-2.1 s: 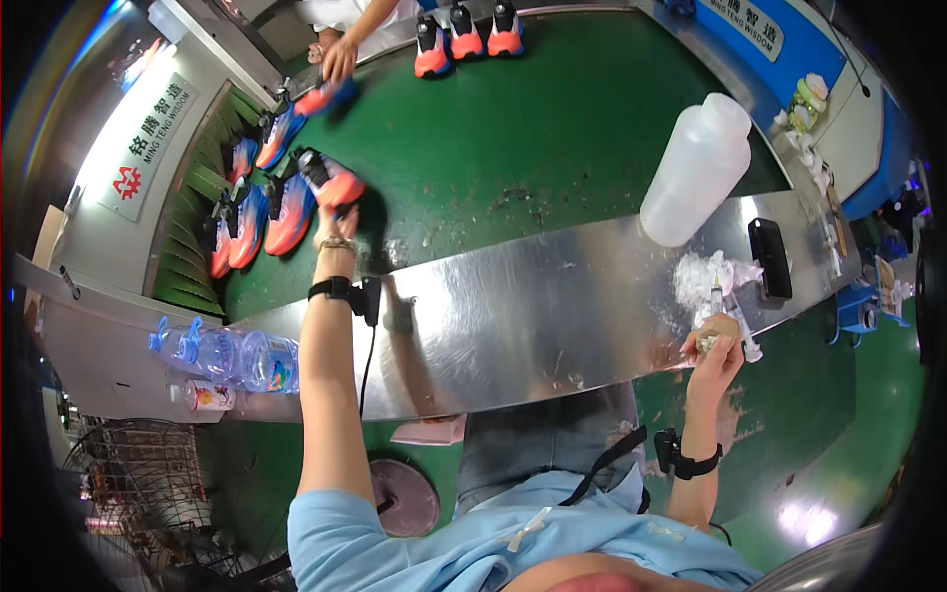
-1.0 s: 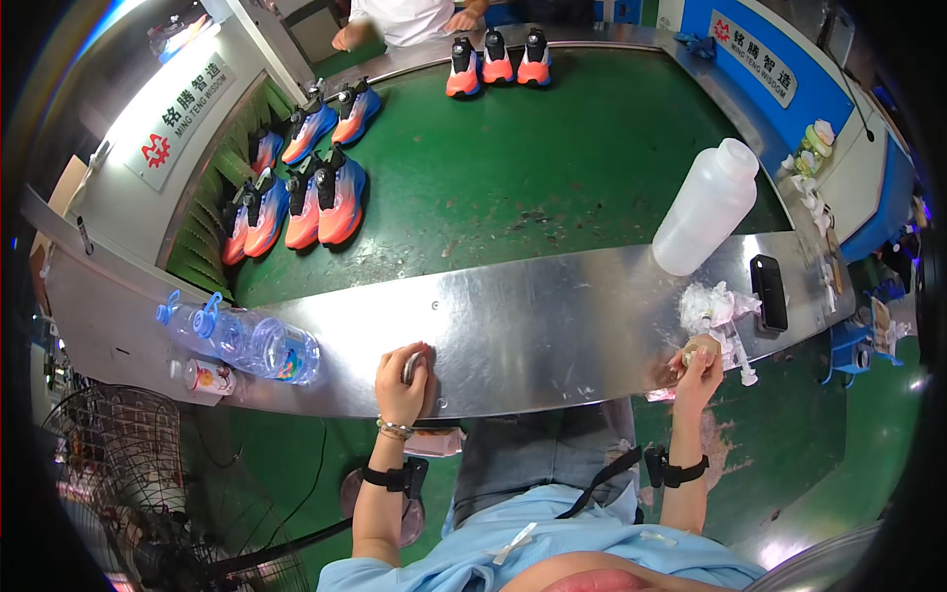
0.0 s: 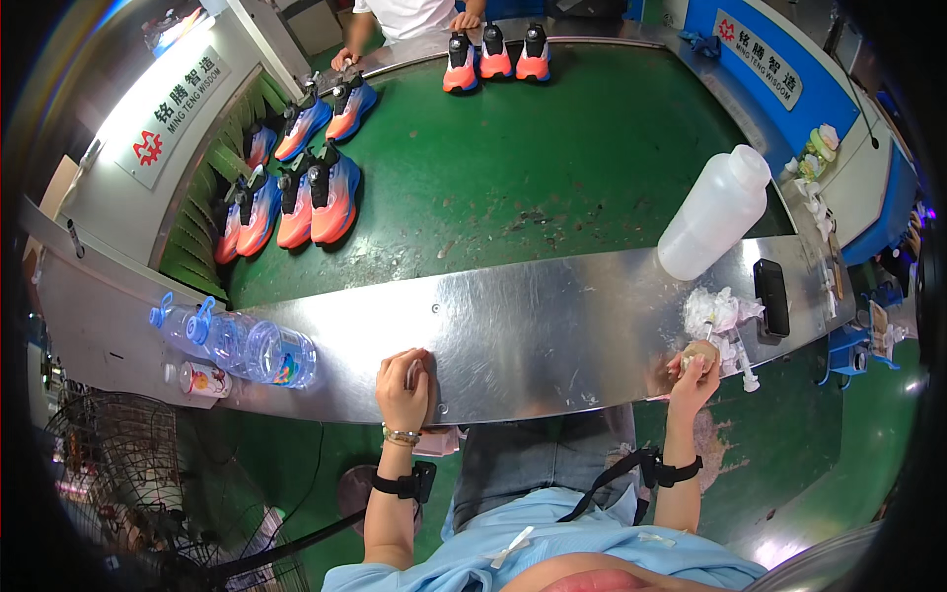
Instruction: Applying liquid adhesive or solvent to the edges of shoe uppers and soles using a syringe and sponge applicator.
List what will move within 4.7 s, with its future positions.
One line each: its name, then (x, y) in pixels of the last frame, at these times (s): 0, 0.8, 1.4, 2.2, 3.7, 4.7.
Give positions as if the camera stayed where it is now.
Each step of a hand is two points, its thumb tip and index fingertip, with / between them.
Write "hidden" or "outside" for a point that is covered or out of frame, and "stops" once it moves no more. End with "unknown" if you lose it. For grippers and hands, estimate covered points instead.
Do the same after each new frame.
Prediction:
syringe with sponge collar: (698, 355) (698, 353) (696, 353) (696, 354) (611, 382) (835, 158)
left hand: (420, 369)/(421, 355) (420, 369)/(421, 355) (420, 370)/(421, 354) (420, 369)/(421, 355) (554, 312)/(581, 318) (422, 365)/(426, 366)
right hand: (699, 352)/(694, 346) (697, 350)/(692, 345) (695, 350)/(692, 343) (695, 351)/(691, 345) (649, 392)/(600, 380) (861, 159)/(824, 145)

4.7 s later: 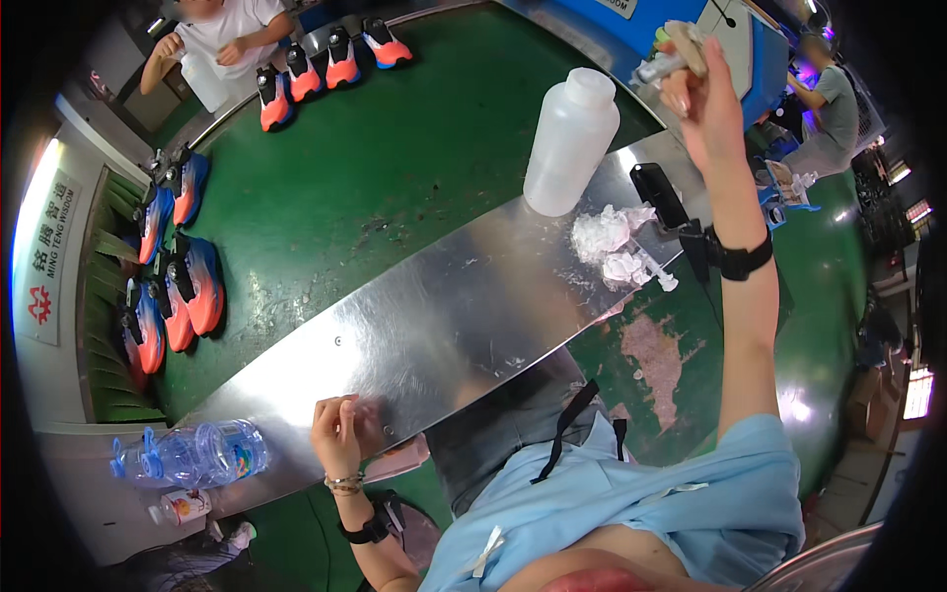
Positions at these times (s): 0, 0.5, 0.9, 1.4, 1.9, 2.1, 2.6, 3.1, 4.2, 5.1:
large white plastic bottle: (571, 144) (571, 144) (571, 144) (571, 144) (569, 147) (570, 154) (605, 348) (573, 437) (540, 441) (533, 439)
syringe with sponge collar: (681, 49) (632, 36) (621, 33) (619, 33) (613, 31) (620, 39) (719, 164) (672, 298) (604, 369) (600, 353)
left hand: (347, 403)/(351, 402) (360, 389)/(356, 377) (387, 357)/(383, 343) (410, 343)/(395, 322) (361, 363)/(341, 337) (355, 349)/(337, 317) (697, 267)/(787, 178) (657, 324)/(665, 270) (593, 378)/(592, 361) (590, 370)/(588, 352)
right hand: (712, 41)/(664, 40) (648, 15)/(638, 44) (624, 15)/(603, 43) (611, 56)/(596, 54) (564, 97)/(580, 72) (569, 103)/(578, 83) (626, 314)/(608, 254) (645, 350)/(617, 321) (606, 353)/(602, 379) (596, 337)/(591, 339)

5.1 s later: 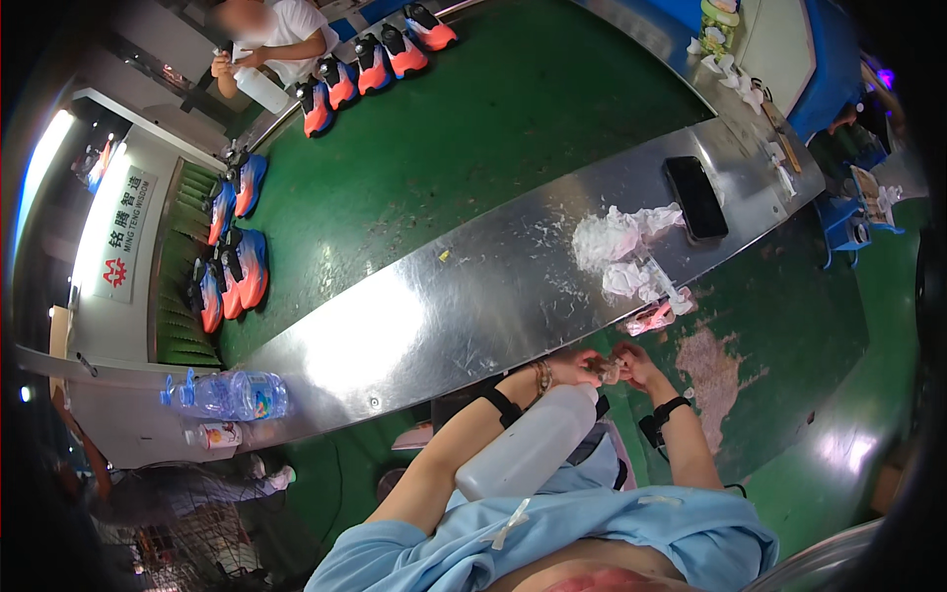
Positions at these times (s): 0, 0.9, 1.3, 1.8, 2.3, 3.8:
large white plastic bottle: (530, 443) (511, 456) stops
right hand: (617, 349)/(613, 351) (617, 354)/(616, 358) (617, 358)/(618, 364) (614, 364)/(606, 368) (605, 367)/(596, 362) (607, 367)/(599, 369)

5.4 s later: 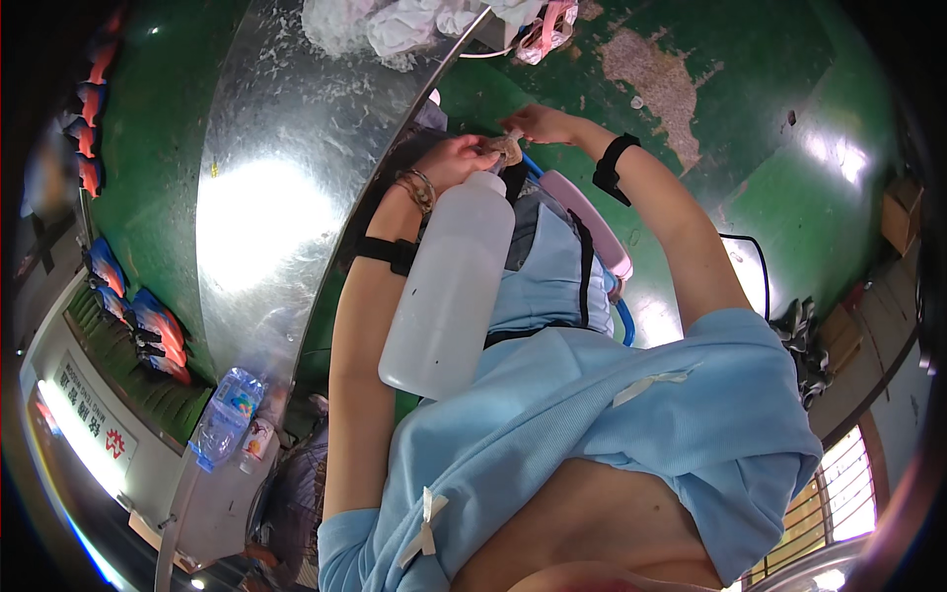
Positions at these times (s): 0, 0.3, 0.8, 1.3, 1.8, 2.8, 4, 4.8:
large white plastic bottle: (450, 287) (452, 287) (455, 287) (454, 287) (449, 275) (383, 361) (164, 54) (162, 53)
syringe with sponge collar: (506, 149) (507, 150) (509, 148) (508, 149) (515, 125) (552, 91) (563, 78) (552, 76)
right hand: (507, 123)/(500, 128) (507, 124)/(503, 130) (511, 127)/(502, 128) (513, 127)/(507, 131) (524, 97)/(518, 94) (591, 51)/(614, 17) (574, 103)/(568, 77) (566, 99)/(560, 73)

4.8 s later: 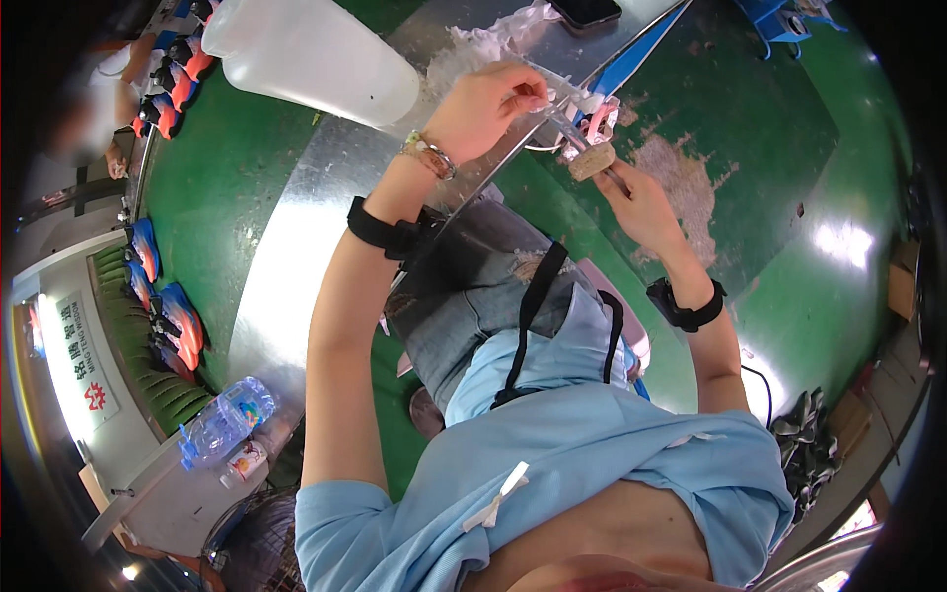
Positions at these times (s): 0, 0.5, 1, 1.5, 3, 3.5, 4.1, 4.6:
syringe with sponge collar: (590, 160) (575, 157) (602, 166) (578, 154) (605, 160) (445, 228) (445, 188) (438, 183)
crumpled white tissue: hidden hidden (549, 101) (503, 93) (501, 103) (509, 102) stops
left hand: (535, 101)/(539, 93) (514, 108)/(520, 96) (553, 110)/(541, 85) (505, 83)/(513, 72) (502, 97)/(513, 89) (353, 221)/(367, 204) (294, 138)/(287, 134) (302, 143)/(295, 138)
right hand: (600, 178)/(596, 159) (584, 172)/(580, 154) (607, 183)/(603, 167) (588, 168)/(583, 152) (611, 176)/(610, 159) (479, 235)/(464, 208) (454, 203)/(448, 182) (444, 203)/(440, 181)

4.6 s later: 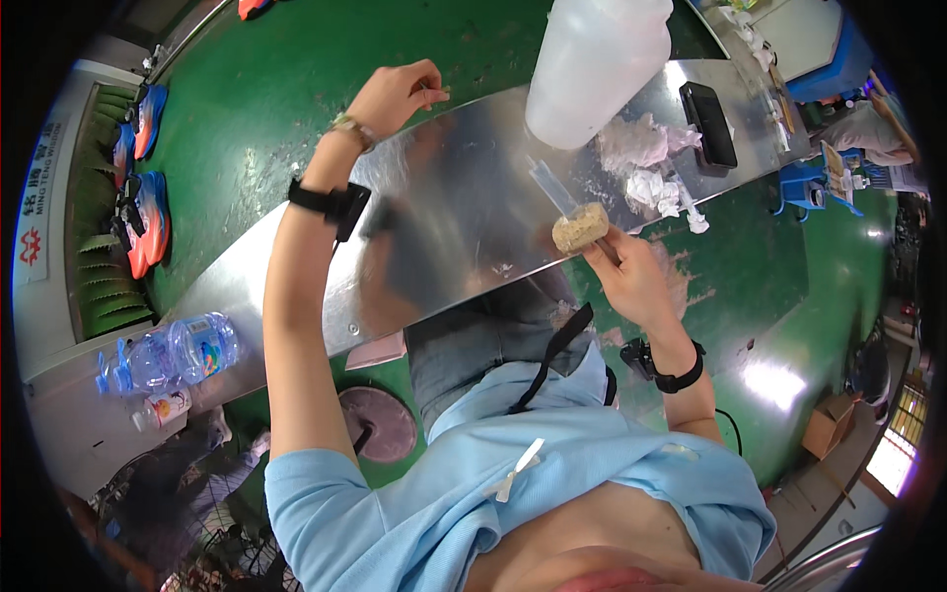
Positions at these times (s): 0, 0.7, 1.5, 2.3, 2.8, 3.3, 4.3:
syringe with sponge collar: (580, 226) (530, 281) (469, 309) (469, 333) (460, 310) (463, 299) (469, 296)
yellow needle tip: hidden (415, 295) (338, 316) (341, 333) (406, 276) (409, 344) (423, 283)
left hand: (439, 105)/(432, 95) (389, 268)/(411, 251) (351, 274)/(375, 254) (333, 274)/(376, 260) (445, 277)/(438, 209) (451, 292)/(453, 225) (450, 269)/(463, 200)
right hand: (583, 246)/(578, 224) (549, 307)/(542, 276) (488, 307)/(487, 291) (497, 335)/(471, 343) (506, 315)/(501, 298) (463, 277)/(409, 350) (475, 281)/(432, 319)

